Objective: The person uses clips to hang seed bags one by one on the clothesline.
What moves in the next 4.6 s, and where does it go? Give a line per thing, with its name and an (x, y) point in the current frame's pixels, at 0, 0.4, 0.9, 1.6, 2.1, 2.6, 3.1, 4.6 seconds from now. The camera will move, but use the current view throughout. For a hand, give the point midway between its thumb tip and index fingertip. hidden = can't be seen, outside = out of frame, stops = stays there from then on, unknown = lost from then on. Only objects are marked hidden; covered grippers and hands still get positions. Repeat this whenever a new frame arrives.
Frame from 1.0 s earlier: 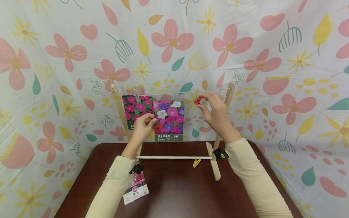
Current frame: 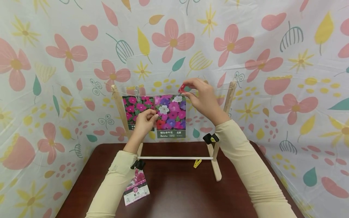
red clip: (182, 88) (176, 87) (172, 88) (171, 91) (170, 92) (172, 92) (171, 92) (170, 95)
left hand: (164, 115) (163, 114) (163, 114) (163, 113) (162, 112) (164, 112) (163, 115) (152, 125)
right hand: (188, 89) (182, 86) (177, 87) (175, 88) (174, 89) (175, 90) (175, 90) (193, 102)

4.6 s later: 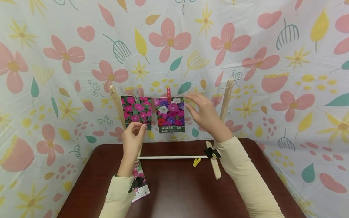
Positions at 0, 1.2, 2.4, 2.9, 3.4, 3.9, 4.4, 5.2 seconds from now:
left hand: (151, 125) (139, 142) (132, 160) (130, 166) (127, 172) (128, 176) stops
right hand: (190, 101) (208, 128) (206, 148) (206, 152) (205, 154) (205, 156) (202, 157) (205, 158)

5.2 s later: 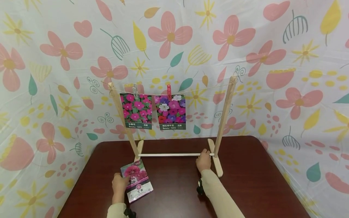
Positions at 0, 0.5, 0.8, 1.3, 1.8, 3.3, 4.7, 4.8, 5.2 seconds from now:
seed bag with large magenta flower and white label: (136, 180) (137, 181) (138, 181) (140, 177) (142, 172) (145, 162) (151, 155) (151, 154) (154, 151)
yellow clip: hidden hidden hidden hidden hidden (206, 148) (204, 141) (203, 140) (203, 136)
left hand: (130, 176) (131, 177) (131, 176) (133, 172) (136, 167) (140, 156) (146, 147) (147, 146) (150, 143)
right hand: (206, 156) (205, 158) (205, 159) (207, 159) (208, 155) (211, 149) (209, 136) (208, 136) (207, 132)

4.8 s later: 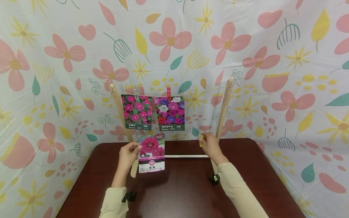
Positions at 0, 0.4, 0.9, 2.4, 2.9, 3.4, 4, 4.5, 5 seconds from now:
seed bag with large magenta flower and white label: (151, 154) (154, 151) (160, 146) (183, 129) (188, 124) (194, 121) (201, 118) (204, 115) (204, 115)
yellow clip: (201, 141) (201, 136) (202, 129) (216, 111) (220, 104) (224, 95) (222, 85) (215, 81) (209, 82)
left hand: (146, 146) (149, 143) (156, 139) (177, 122) (181, 117) (187, 114) (194, 109) (196, 107) (196, 106)
right hand: (206, 137) (206, 133) (207, 129) (220, 111) (225, 103) (230, 94) (229, 83) (222, 77) (217, 78)

